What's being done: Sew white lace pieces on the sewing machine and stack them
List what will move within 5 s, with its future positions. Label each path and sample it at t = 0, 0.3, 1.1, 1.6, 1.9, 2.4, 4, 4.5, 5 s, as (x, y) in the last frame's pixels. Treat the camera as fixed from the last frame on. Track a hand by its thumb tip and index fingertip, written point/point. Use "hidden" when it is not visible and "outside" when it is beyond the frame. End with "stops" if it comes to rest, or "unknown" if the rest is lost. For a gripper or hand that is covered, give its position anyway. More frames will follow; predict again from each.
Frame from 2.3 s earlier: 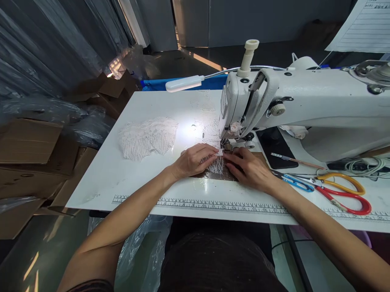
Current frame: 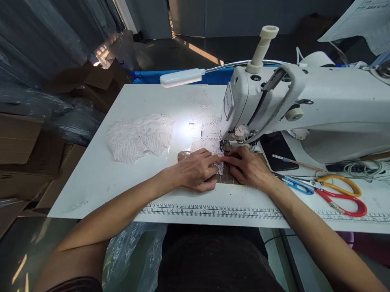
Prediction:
white lace piece: (213, 149) (213, 146) (209, 137) (207, 134) (208, 132) (208, 129) (209, 135) stops
left hand: (216, 180)/(214, 175) (218, 178)/(219, 169) (218, 175)/(220, 157) (218, 171)/(221, 153) (219, 171)/(222, 150) (220, 171)/(221, 145) unknown
right hand: (230, 167)/(220, 160) (229, 162)/(220, 154) (230, 163)/(222, 154) (231, 163)/(222, 154) (239, 154)/(231, 154) (236, 163)/(233, 151) unknown

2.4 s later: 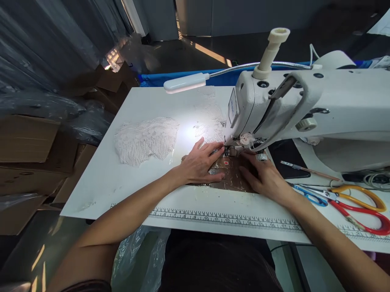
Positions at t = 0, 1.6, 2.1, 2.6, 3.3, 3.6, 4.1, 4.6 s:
white lace piece: hidden hidden hidden (147, 143) (154, 144) (183, 160) (199, 183) (237, 210)

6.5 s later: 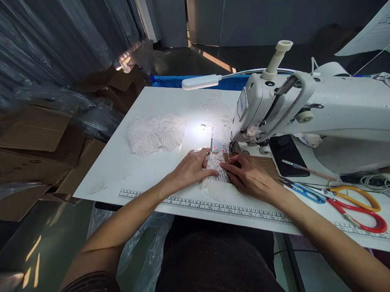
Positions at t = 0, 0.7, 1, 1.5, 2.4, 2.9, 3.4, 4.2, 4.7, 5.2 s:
left hand: (219, 173)/(213, 152) (212, 164)/(208, 146) (212, 164)/(208, 148) (214, 161)/(208, 147) (210, 165)/(208, 151) (211, 166)/(208, 151) (212, 167)/(208, 151) (212, 163)/(208, 150) (225, 165)/(225, 161) (226, 166)/(229, 161)
right hand: (229, 175)/(221, 166) (233, 167)/(224, 159) (235, 167)/(224, 159) (237, 169)/(225, 162) (243, 164)/(232, 156) (243, 164)/(233, 158) (243, 164)/(234, 158) (237, 178)/(224, 171) stops

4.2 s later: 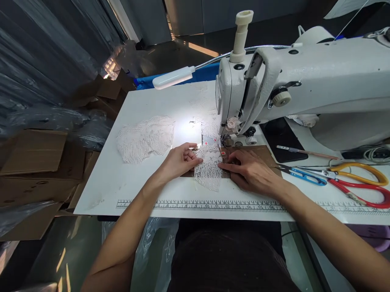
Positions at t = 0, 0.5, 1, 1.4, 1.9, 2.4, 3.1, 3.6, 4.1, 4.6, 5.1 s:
white lace piece: (209, 129) (209, 129) (209, 129) (209, 129) (209, 129) (209, 129) (209, 129) (209, 129) (209, 129) (205, 102) (204, 107)
white lace piece: (208, 167) (211, 168) (213, 168) (213, 164) (214, 163) (214, 164) (216, 160) (218, 155) (212, 150) stops
left hand: (204, 161)/(199, 148) (217, 161)/(217, 157) (218, 162)/(222, 155) (220, 156)/(224, 146) (219, 157)/(224, 147) (219, 157)/(224, 147) (219, 159)/(223, 153) (221, 153)/(222, 144) (211, 130)/(212, 130) (210, 117)/(210, 111) (218, 167)/(217, 165)
right hand: (232, 173)/(218, 167) (231, 172)/(219, 167) (232, 171)/(219, 167) (231, 166)/(218, 159) (231, 166)/(220, 159) (231, 165)/(219, 158) (231, 165)/(222, 156) (230, 158)/(223, 150) (231, 160)/(223, 148) (231, 161)/(223, 150) (237, 153)/(229, 150)

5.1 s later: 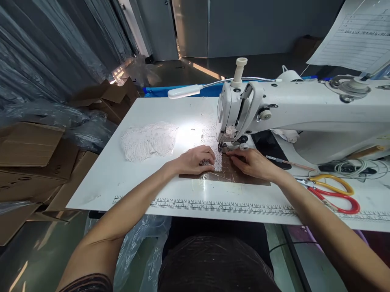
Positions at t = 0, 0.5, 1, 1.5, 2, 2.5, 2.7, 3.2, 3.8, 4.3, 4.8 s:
white lace piece: (211, 153) (211, 151) (212, 152) (211, 152) (212, 153) (211, 153) (211, 150) (210, 145) (208, 140) (207, 137) (206, 134)
left hand: (215, 170)/(214, 168) (219, 167)/(218, 162) (215, 163)/(217, 165) (215, 167)/(215, 168) (215, 167)/(214, 169) (213, 168)/(213, 171) (212, 172)/(215, 173) (212, 174)/(216, 170) (215, 173)/(216, 163) (216, 171)/(216, 158) (217, 170)/(218, 151)
right hand: (232, 159)/(225, 156) (222, 163)/(220, 164) (227, 172)/(214, 168) (227, 174)/(215, 171) (227, 165)/(219, 158) (228, 165)/(218, 159) (228, 168)/(217, 163) (227, 166)/(217, 161) (226, 164)/(218, 157) (226, 163)/(218, 157) (230, 158)/(225, 157)

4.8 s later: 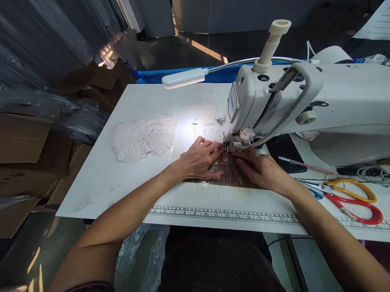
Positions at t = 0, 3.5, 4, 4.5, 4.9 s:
left hand: (223, 173)/(223, 151) (217, 214)/(215, 192) (205, 174)/(203, 154) (176, 143)/(173, 131) (126, 132)/(130, 133)

